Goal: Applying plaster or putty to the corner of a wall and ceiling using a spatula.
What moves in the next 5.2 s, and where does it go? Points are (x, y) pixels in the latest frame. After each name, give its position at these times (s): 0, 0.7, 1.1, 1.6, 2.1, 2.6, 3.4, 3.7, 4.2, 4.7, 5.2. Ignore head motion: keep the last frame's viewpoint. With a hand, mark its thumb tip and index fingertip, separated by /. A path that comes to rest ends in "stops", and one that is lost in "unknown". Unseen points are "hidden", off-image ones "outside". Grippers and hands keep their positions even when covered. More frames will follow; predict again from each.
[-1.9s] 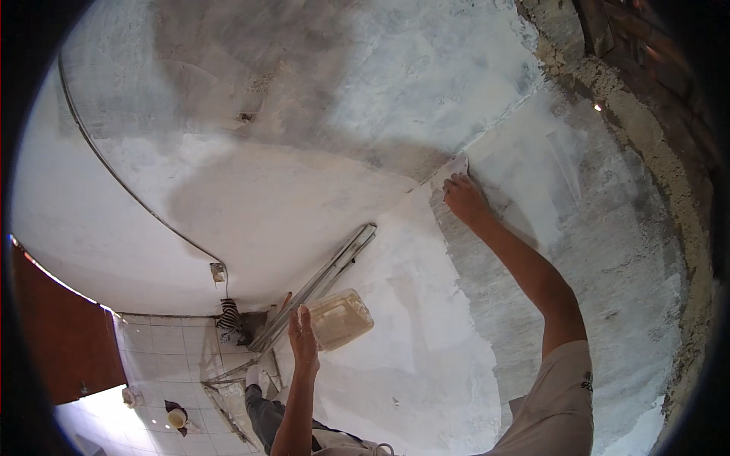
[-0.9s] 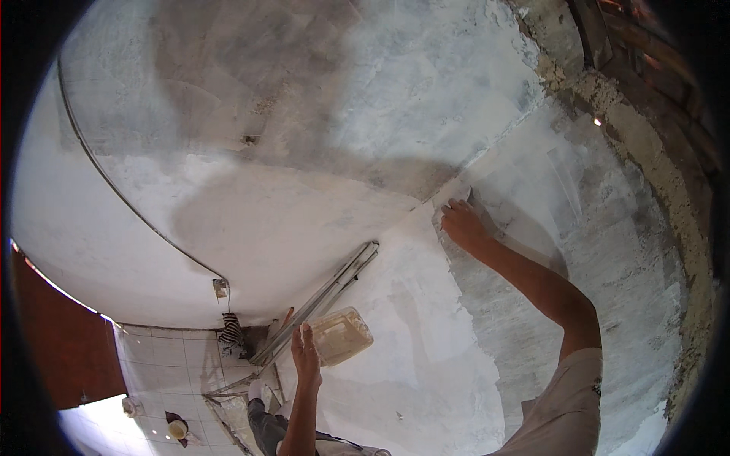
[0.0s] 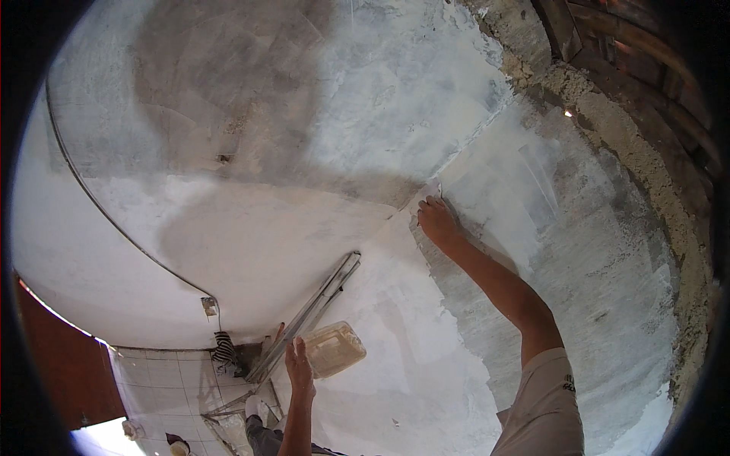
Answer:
rectangular plastic putty tub: (333, 350) (320, 346) (333, 347) (317, 351) (314, 347) (315, 361) (316, 347) (322, 351) (320, 350) (326, 349) (322, 358)
putty knife: (432, 193) (430, 199) (425, 195) (427, 217) (337, 341) (324, 369) (400, 254) (431, 197) (434, 193) (434, 199) (432, 191)
left hand: (297, 340)/(289, 339) (286, 337)/(281, 329) (299, 334)/(300, 330) (278, 343)/(280, 334) (269, 328)/(281, 326) (275, 335)/(285, 335) (274, 327)/(278, 324) (284, 331)/(289, 328) (285, 332)/(287, 327) (291, 332)/(296, 331) (287, 339)/(292, 336)
right hand: (422, 221)/(423, 219) (418, 230)/(421, 226) (410, 222)/(411, 220) (414, 245)/(416, 247) (349, 337)/(343, 327) (334, 375)/(329, 364) (408, 262)/(403, 252) (425, 224)/(425, 220) (425, 220)/(426, 214) (426, 229)/(430, 225) (420, 217)/(422, 213)

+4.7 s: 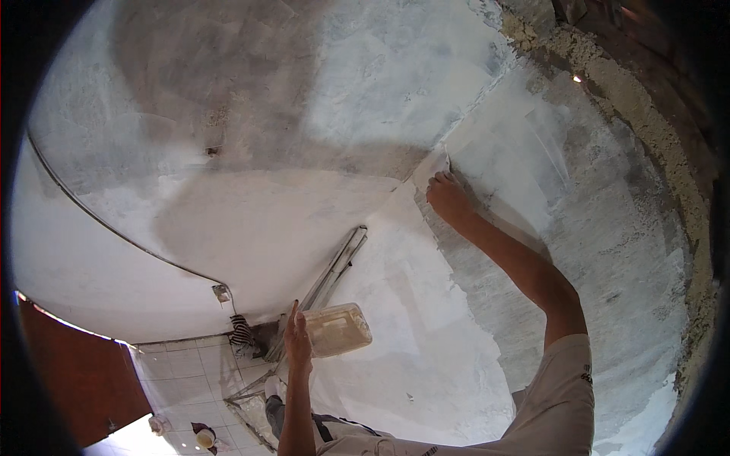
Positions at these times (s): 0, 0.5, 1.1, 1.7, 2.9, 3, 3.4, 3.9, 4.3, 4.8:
rectangular plastic putty tub: (336, 329) (333, 338) (333, 340) (328, 339) (327, 342) (329, 341) (330, 345) (323, 342) stops
putty knife: (439, 169) (436, 160) (437, 156) (427, 166) (415, 183) (416, 183) (418, 185) (423, 198) (419, 191) (416, 183)
left hand: (300, 315)/(306, 313) (297, 322)/(302, 318) (298, 324)/(302, 321) (292, 324)/(294, 316) (294, 328)/(296, 326) (293, 327)/(296, 325) (298, 331)/(298, 329) (290, 330)/(293, 326) (284, 329)/(288, 329) (282, 329)/(285, 327)
right hand: (433, 201)/(436, 196) (425, 189)/(427, 184) (426, 185)/(428, 184) (416, 199)/(417, 199) (403, 210)/(405, 206) (404, 209)/(406, 206) (411, 213)/(414, 211) (413, 227)/(414, 225) (408, 222)/(413, 218) (412, 211)/(413, 209)

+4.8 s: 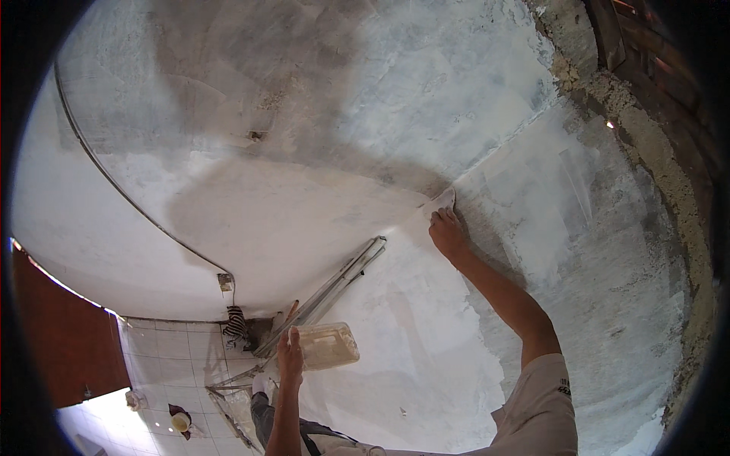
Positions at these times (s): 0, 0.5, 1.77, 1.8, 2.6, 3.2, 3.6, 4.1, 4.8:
rectangular plastic putty tub: (326, 347) (316, 344) (301, 344) (301, 344) (322, 345) (317, 351) (325, 344) (340, 343) (332, 345)
putty knife: (444, 203) (444, 207) (411, 244) (407, 248) (336, 353) (336, 360) (361, 336) (431, 220) (441, 207)
left hand: (291, 329)/(293, 326) (283, 328)/(286, 325) (265, 327)/(272, 327) (262, 327)/(270, 326) (293, 315)/(295, 309) (286, 317)/(288, 315) (288, 311)/(293, 310) (304, 314)/(309, 315) (293, 325)/(300, 323)
right hand: (435, 230)/(437, 227) (430, 233)/(434, 225) (422, 250)/(418, 248) (418, 256)/(411, 253) (349, 360)/(340, 345) (342, 368)/(338, 356) (361, 340)/(358, 331) (438, 236)/(430, 229) (429, 232)/(432, 227)

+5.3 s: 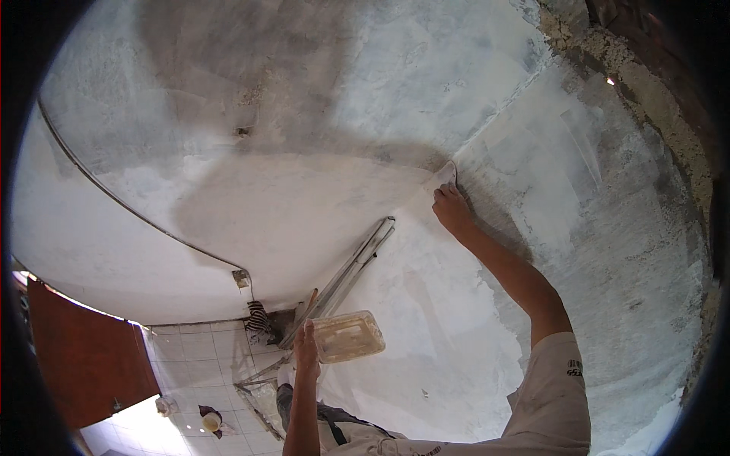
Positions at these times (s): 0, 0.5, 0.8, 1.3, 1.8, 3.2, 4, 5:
rectangular plastic putty tub: (347, 336) (338, 338) (341, 337) (345, 342) (338, 338) (326, 345) (361, 333) (376, 340)
putty knife: (446, 178) (450, 182) (446, 183) (441, 175) (436, 188) (431, 183) (445, 226) (453, 168)
left hand: (307, 322)/(315, 320) (298, 327)/(306, 325) (301, 324)/(309, 324) (306, 332)/(313, 329) (300, 328)/(307, 326) (287, 335)/(294, 333) (325, 314)/(329, 311) (340, 322)/(348, 322)
right hand: (439, 208)/(442, 207) (440, 211)/(443, 209) (437, 210)/(439, 203) (429, 200)/(431, 200) (435, 212)/(437, 211) (418, 207)/(421, 205) (449, 239)/(450, 236) (445, 195)/(447, 195)

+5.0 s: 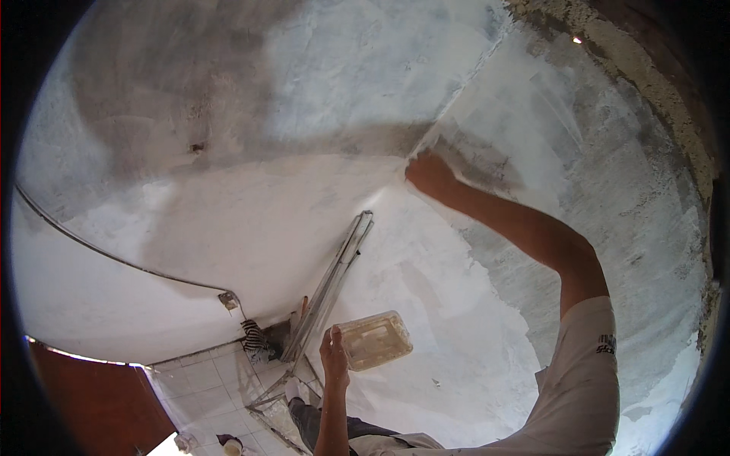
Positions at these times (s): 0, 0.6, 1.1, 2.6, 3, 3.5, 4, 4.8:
rectangular plastic putty tub: (374, 340) (400, 332) (342, 352) (307, 373) (320, 367) (310, 364) (324, 342) (300, 335)
putty knife: (420, 149) (511, 286) (400, 191) (382, 187) (436, 251) (389, 196) (456, 255) (381, 172)
left hand: (334, 328)/(342, 326) (366, 312)/(372, 315) (308, 338)/(300, 335) (275, 360)/(274, 358) (285, 354)/(288, 354) (274, 350)/(279, 351) (286, 323)/(292, 323) (252, 323)/(262, 320)
right hand: (417, 178)/(418, 177) (512, 299)/(516, 282) (407, 205)/(408, 200) (380, 197)/(382, 190) (426, 264)/(429, 257) (386, 205)/(386, 195) (450, 273)/(453, 263) (386, 178)/(388, 166)

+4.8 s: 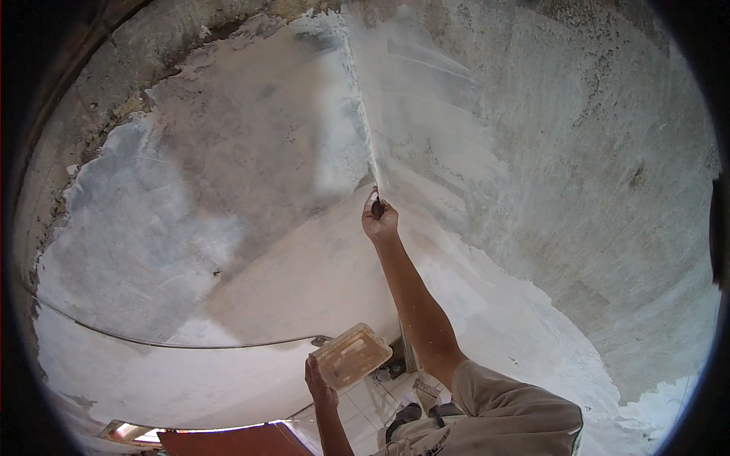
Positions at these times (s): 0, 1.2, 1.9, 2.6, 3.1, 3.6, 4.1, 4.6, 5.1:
rectangular plastic putty tub: (351, 357) (361, 351) (369, 344) (396, 332) (404, 333) (390, 328) (392, 337) (352, 329) (394, 344)
putty knife: (375, 196) (391, 175) (440, 180) (413, 323) (401, 353) (421, 367) (415, 346) (448, 365) (447, 305)
left hand: (310, 358)/(319, 353) (320, 350)/(331, 347) (329, 339)/(337, 335) (351, 315)/(363, 313) (357, 322)/(373, 320) (340, 326)/(353, 323) (346, 350)/(360, 341) (308, 356)/(321, 346) (352, 351)/(364, 340)
right hand: (383, 198)/(378, 188) (398, 181)/(393, 171) (445, 192)/(441, 177) (431, 326)/(421, 315) (427, 362)/(407, 351) (439, 384)/(416, 377) (428, 346)/(429, 346) (456, 363)/(457, 366) (463, 312)/(462, 303)

